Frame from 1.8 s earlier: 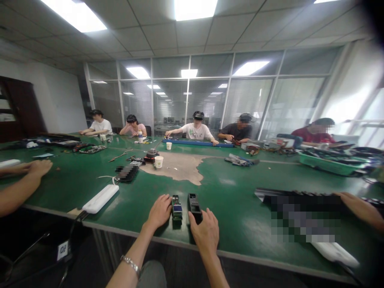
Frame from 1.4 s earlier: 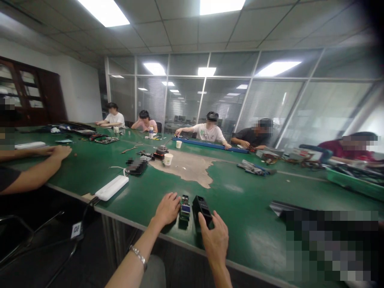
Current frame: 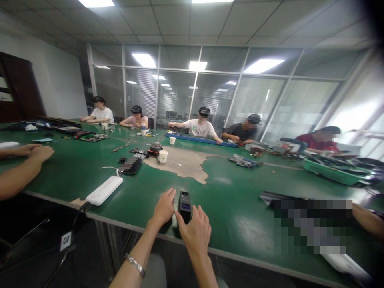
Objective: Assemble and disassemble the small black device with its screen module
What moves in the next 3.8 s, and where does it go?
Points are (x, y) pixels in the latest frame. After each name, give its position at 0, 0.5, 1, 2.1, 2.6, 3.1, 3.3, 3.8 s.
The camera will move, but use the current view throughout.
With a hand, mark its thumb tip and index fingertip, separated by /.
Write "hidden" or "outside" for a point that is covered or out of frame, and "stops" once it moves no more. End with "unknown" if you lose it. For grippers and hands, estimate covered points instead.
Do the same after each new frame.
black plastic device casing: (185, 206) (185, 200) (199, 193) (202, 206) (190, 195) (184, 201) (184, 203) (187, 195)
right hand: (180, 211)/(193, 206) (180, 204)/(187, 205) (195, 198)/(201, 195) (199, 211)/(208, 207) (189, 199)/(195, 197) (181, 205)/(188, 203) (181, 208)/(190, 202) (186, 200)/(192, 196)

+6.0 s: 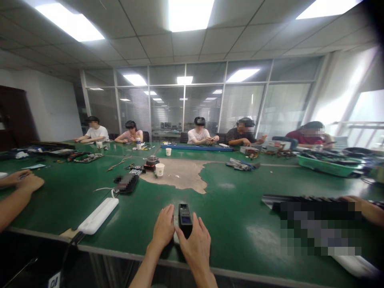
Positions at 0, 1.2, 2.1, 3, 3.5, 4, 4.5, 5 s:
black plastic device casing: (185, 219) (198, 216) (200, 222) (185, 213) (185, 220) (186, 221) (188, 211) (201, 220)
right hand: (181, 226)/(193, 215) (196, 222)/(205, 217) (198, 231)/(207, 222) (184, 221)/(189, 213) (181, 227)/(193, 216) (182, 229)/(191, 218) (188, 219)/(193, 210) (199, 226)/(207, 219)

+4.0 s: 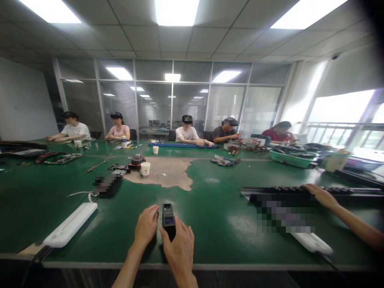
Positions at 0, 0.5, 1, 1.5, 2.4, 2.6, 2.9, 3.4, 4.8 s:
black plastic device casing: (169, 220) (170, 210) (184, 217) (185, 220) (185, 220) (184, 219) (176, 210) (167, 212) (167, 220)
right hand: (165, 229)/(174, 217) (170, 219)/(176, 208) (181, 224)/(190, 216) (181, 227)/(193, 217) (182, 227)/(193, 218) (182, 226)/(190, 218) (175, 218)/(181, 210) (165, 218)/(170, 211) (164, 227)/(173, 216)

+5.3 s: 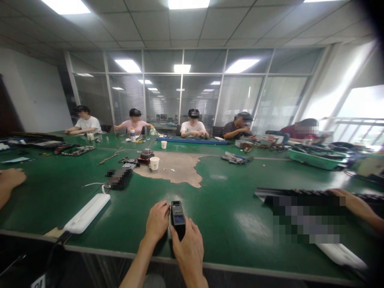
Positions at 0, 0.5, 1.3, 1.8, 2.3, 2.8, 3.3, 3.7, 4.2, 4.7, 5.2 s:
black plastic device casing: (178, 218) (179, 210) (200, 219) (200, 216) (180, 211) (178, 211) (178, 213) (178, 219) (178, 218) (185, 203) (196, 218)
right hand: (176, 227)/(183, 217) (178, 219)/(182, 209) (197, 228)/(209, 219) (198, 223)/(204, 214) (179, 220)/(185, 210) (177, 221)/(183, 210) (176, 221)/(183, 213) (176, 226)/(183, 215) (176, 226)/(182, 215) (183, 212)/(190, 202) (193, 223)/(202, 216)

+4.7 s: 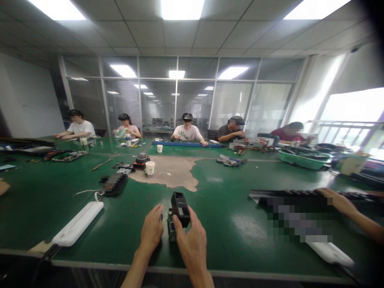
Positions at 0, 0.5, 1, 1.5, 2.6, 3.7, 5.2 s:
black plastic device casing: (181, 208) (192, 223) (193, 224) (192, 224) (173, 224) stops
left hand: (159, 217)/(163, 206) (159, 216)/(163, 206) (160, 216)/(164, 206) (160, 215)/(164, 205) (159, 215)/(163, 205) (158, 214)/(162, 205) (161, 209)/(162, 204)
right hand: (179, 217)/(186, 206) (189, 229)/(198, 220) (190, 233)/(205, 221) (191, 233)/(200, 224) (171, 231)/(178, 220) (171, 234)/(181, 221) (172, 235)/(180, 222)

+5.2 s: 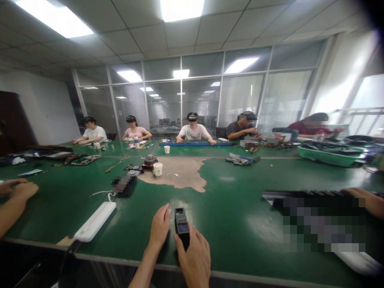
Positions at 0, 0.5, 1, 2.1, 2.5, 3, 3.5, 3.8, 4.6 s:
black plastic device casing: (182, 226) (181, 226) (197, 215) (203, 225) (188, 216) (182, 219) (182, 225) stops
right hand: (179, 235)/(188, 223) (178, 235)/(186, 223) (196, 225)/(202, 216) (200, 230)/(209, 222) (186, 223)/(195, 215) (179, 226)/(188, 218) (179, 233)/(189, 222) (176, 235)/(192, 220) (179, 233)/(187, 222)

